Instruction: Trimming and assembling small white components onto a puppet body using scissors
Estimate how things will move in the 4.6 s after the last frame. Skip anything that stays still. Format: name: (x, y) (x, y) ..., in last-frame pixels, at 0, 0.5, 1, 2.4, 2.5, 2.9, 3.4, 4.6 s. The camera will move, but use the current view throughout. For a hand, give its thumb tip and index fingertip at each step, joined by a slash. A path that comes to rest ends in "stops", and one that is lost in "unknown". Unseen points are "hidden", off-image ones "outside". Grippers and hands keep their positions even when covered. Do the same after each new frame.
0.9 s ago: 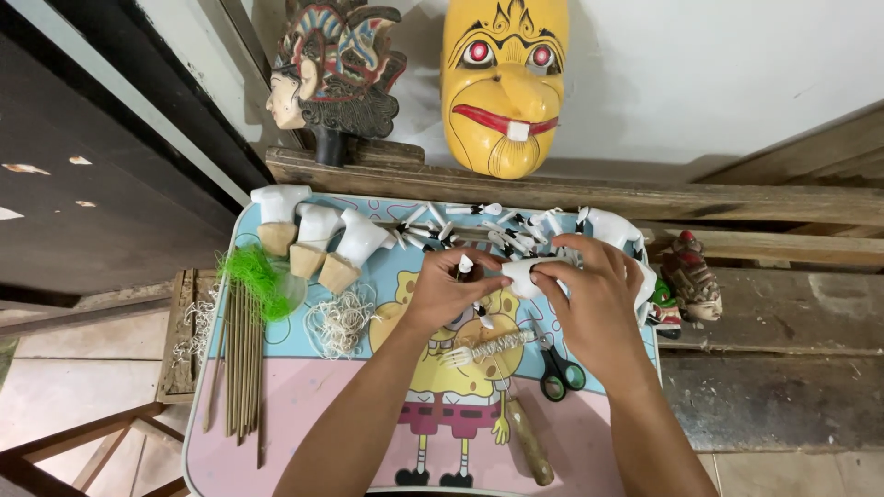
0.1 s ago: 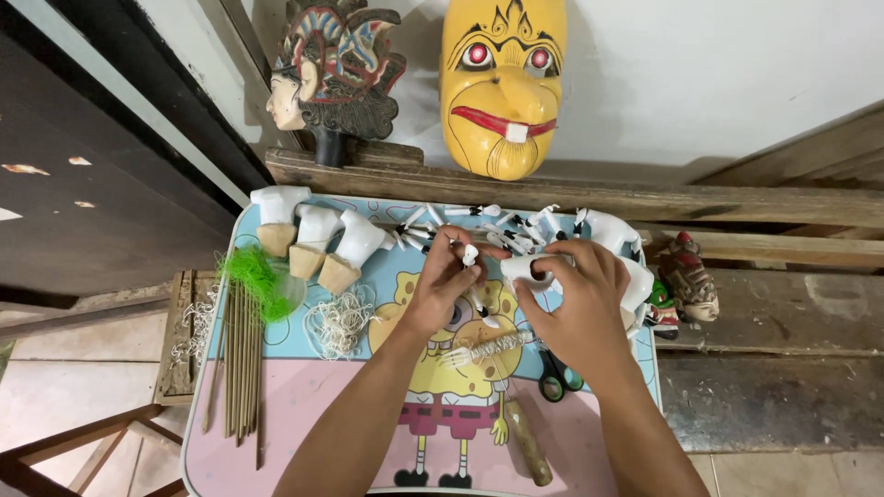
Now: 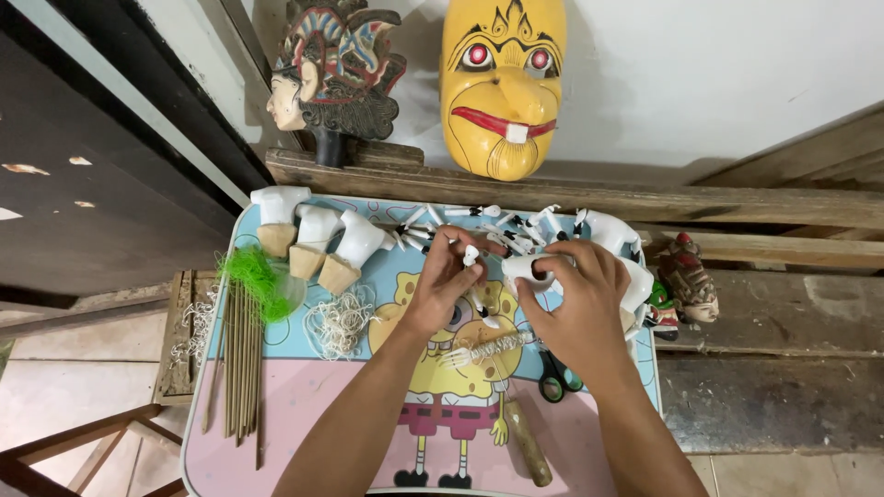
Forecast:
white puppet torso with neck hole: (533, 272) (529, 273) (529, 276) (516, 285) (515, 286) (516, 287) (522, 284) (530, 279)
small white jointed puppet arm: (474, 287) (473, 287) (477, 288) (476, 295) (477, 299) (475, 303) (484, 306) (483, 309)
left hand: (478, 264)/(471, 246) (471, 248)/(469, 252) (479, 257)/(479, 263) (473, 256)/(470, 259) (472, 257)/(470, 260) (471, 254)/(466, 259) (461, 256)/(457, 260) (465, 266)/(460, 257)
right hand: (520, 281)/(535, 274) (502, 279)/(530, 235) (507, 272)/(504, 245) (479, 287)/(492, 259) (478, 285)/(487, 259) (485, 276)/(491, 268) (492, 286)/(492, 277) (518, 323)/(519, 320)

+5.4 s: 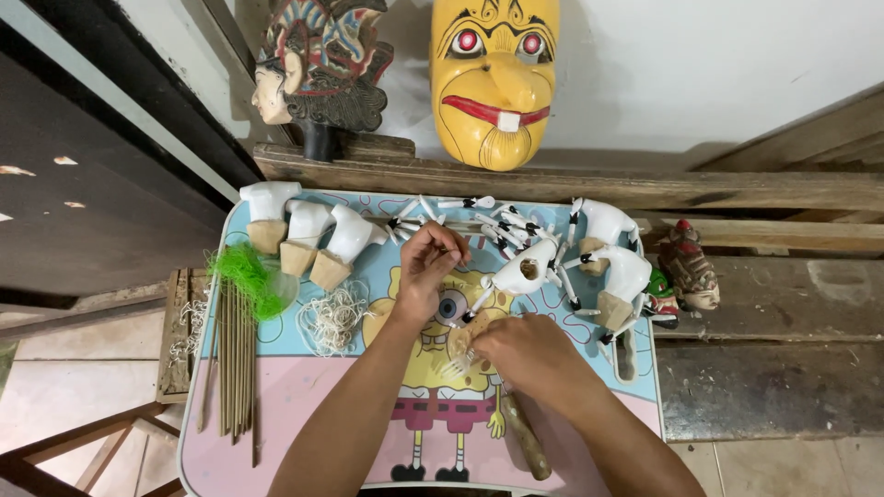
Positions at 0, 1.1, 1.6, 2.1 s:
right hand: (502, 351)/(496, 357) (521, 340)/(518, 337) (511, 349)/(503, 353) (487, 349)/(483, 346)

